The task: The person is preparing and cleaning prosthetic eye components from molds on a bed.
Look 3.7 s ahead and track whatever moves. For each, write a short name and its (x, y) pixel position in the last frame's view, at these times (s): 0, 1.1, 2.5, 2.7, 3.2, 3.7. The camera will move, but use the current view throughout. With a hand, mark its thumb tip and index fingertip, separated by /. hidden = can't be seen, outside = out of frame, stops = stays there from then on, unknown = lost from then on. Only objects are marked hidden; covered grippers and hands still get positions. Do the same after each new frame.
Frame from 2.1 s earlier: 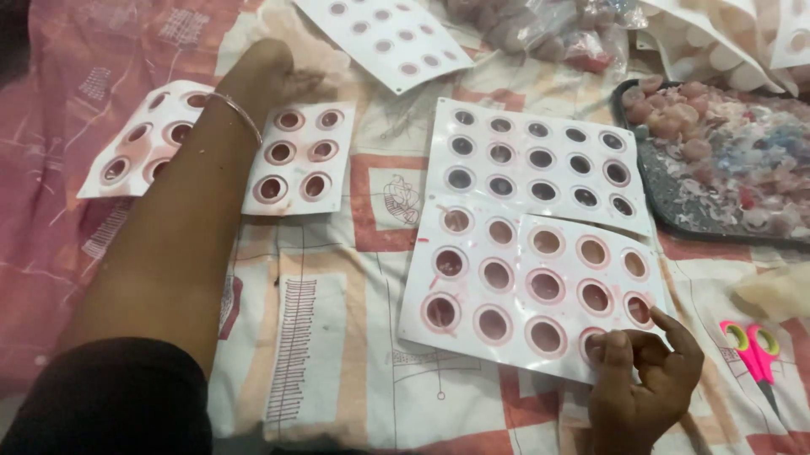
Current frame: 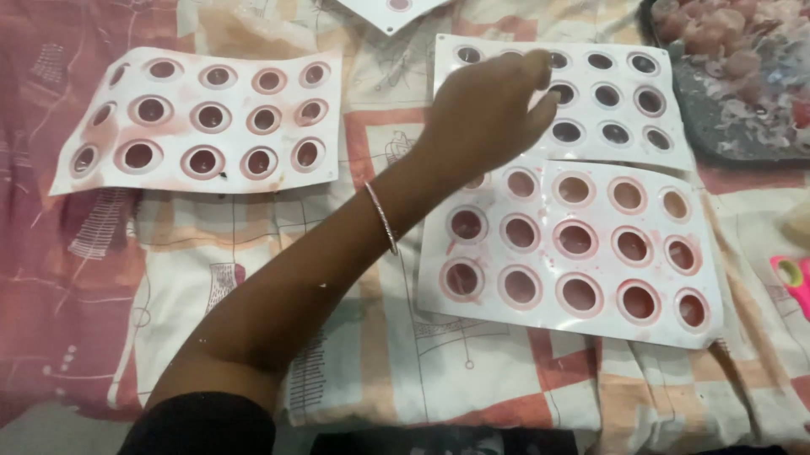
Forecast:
left hand: (551, 90)/(535, 79) (574, 167)/(574, 150) outside outside (476, 256)/(473, 237) (76, 282)/(62, 262)
right hand: (767, 384)/(779, 367) (362, 354)/(370, 317) (686, 223)/(703, 196) (664, 218)/(677, 170) (499, 318)/(500, 300) (654, 256)/(664, 211)

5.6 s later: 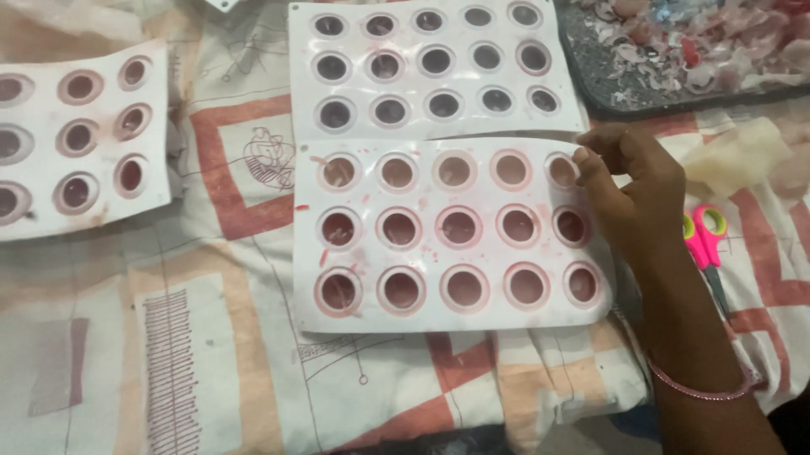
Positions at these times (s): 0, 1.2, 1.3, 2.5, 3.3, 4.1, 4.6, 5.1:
white silicone mold with red and peach filled cavities: (458, 227) (465, 246) (460, 245) (463, 234) (388, 247) (391, 245) (359, 264) (352, 282)
left hand: (102, 270)/(87, 225) (301, 267)/(300, 270) (296, 265)/(295, 267) (307, 252)/(284, 229) (231, 251)/(233, 241) (215, 222)/(225, 203) (221, 211)/(212, 188) (246, 215)/(228, 179)
right hand: (581, 157)/(586, 146) (784, 340)/(778, 324) (796, 341)/(793, 327) (599, 313)/(612, 279) (553, 358)/(564, 305) (614, 288)/(628, 295) (571, 258)/(554, 251) (605, 221)/(599, 234)

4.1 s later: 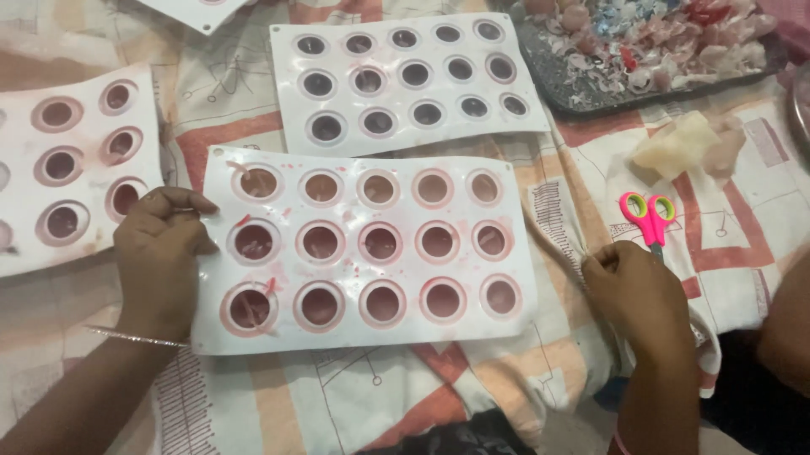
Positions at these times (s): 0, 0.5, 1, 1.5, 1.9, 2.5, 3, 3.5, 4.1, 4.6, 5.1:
white silicone mold with red and peach filled cavities: (380, 243) (378, 247) (400, 247) (446, 251) (443, 254) (413, 249) stops
thin wooden toothpick: hidden hidden hidden (509, 153) (381, 188) (325, 185) (350, 174) (340, 179) (311, 205) (331, 205) (346, 180)
left hand: (198, 233)/(207, 212) (206, 219)/(195, 197) (237, 221)/(215, 185) (299, 215)/(259, 164) (312, 214)/(287, 170) (283, 200)/(277, 160) (281, 201)/(273, 162) (278, 192)/(279, 158) stops
right hand: (587, 264)/(599, 270) (548, 240)/(532, 235) (579, 201)/(574, 214) (559, 172)/(547, 147) (395, 202)/(363, 139) (341, 196)/(334, 174) (369, 172)/(362, 163) (365, 177)/(359, 168) (332, 215)/(308, 200) (355, 208)/(333, 195) (357, 174)/(354, 172)

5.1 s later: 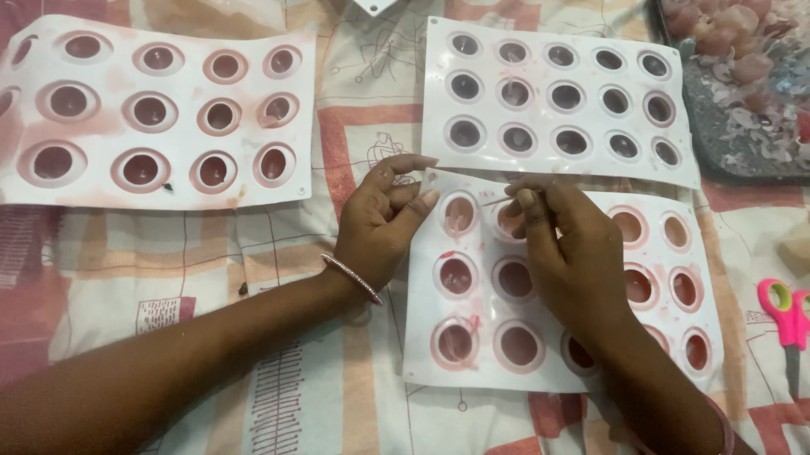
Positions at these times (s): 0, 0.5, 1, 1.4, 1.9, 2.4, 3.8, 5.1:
thin wooden toothpick: (509, 200) (504, 206) (499, 223) (479, 232) (468, 230) (468, 233) (459, 224) (467, 216)
left hand: (433, 197)/(436, 165) (433, 199)/(436, 167) (431, 196)/(434, 164) (427, 199)/(426, 162) (422, 203)/(426, 161) (426, 204)/(429, 162) (424, 230)/(428, 159) (421, 211)/(427, 163)
right hand: (525, 197)/(518, 193) (517, 202)/(512, 199) (521, 217)/(512, 228) (507, 238)/(498, 230) (490, 248)/(475, 230) (481, 249)/(478, 231) (478, 245)/(472, 225) (483, 240)/(477, 219)

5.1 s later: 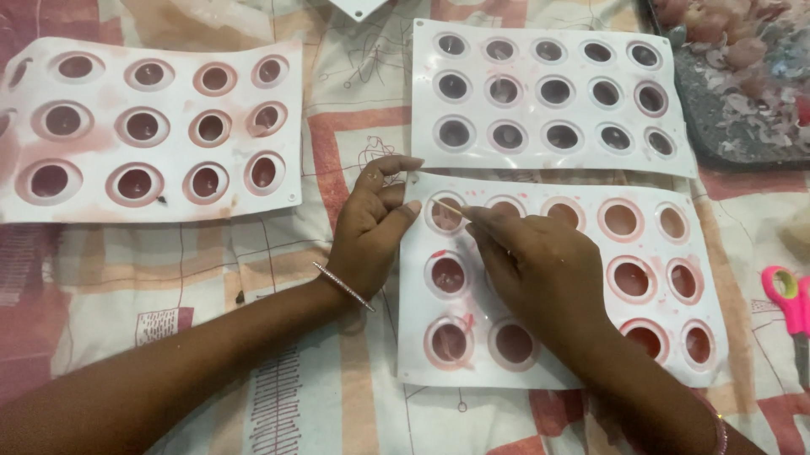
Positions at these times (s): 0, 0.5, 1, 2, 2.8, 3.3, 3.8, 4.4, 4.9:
thin wooden toothpick: (461, 212) (462, 226) (478, 225) (598, 195) (602, 189) (593, 183) stops
left hand: (416, 209)/(419, 162) (420, 235)/(423, 163) (431, 222)/(423, 170) (441, 222)/(433, 171) stops
right hand: (476, 235)/(470, 215) (478, 243)/(475, 228) (500, 234)/(502, 217) (615, 203)/(618, 188) (628, 189)/(616, 184) (612, 183)/(605, 182) (608, 178)/(597, 182) (611, 178)/(598, 180) (614, 183)/(602, 185)

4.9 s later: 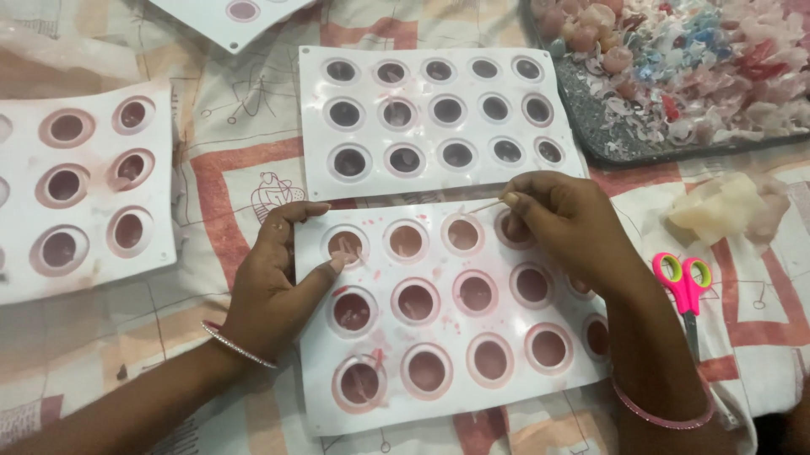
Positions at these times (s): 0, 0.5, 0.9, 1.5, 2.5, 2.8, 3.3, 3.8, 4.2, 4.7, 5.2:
thin wooden toothpick: (494, 203) (473, 217) (480, 217) (478, 215) (499, 193) (499, 191) (504, 201) (503, 187) (480, 201) (541, 181) (540, 177)
left hand: (339, 265)/(329, 212) (343, 264)/(333, 213) (341, 264)/(328, 214) (342, 264)/(330, 214) (339, 264)/(329, 211) (338, 262)/(329, 212) (339, 261)/(328, 211) (339, 261)/(329, 211) (340, 261)/(328, 212) (324, 258)/(284, 189) (470, 384)/(490, 321)
right hand: (515, 201)/(506, 202) (488, 216)/(481, 217) (479, 224)/(468, 216) (470, 225)/(471, 231) (488, 196)/(493, 200) (489, 195)/(491, 206) (498, 198)/(499, 212) (502, 181)/(487, 198) (489, 198)/(481, 191) (555, 151)/(552, 133) (552, 150)/(540, 161)

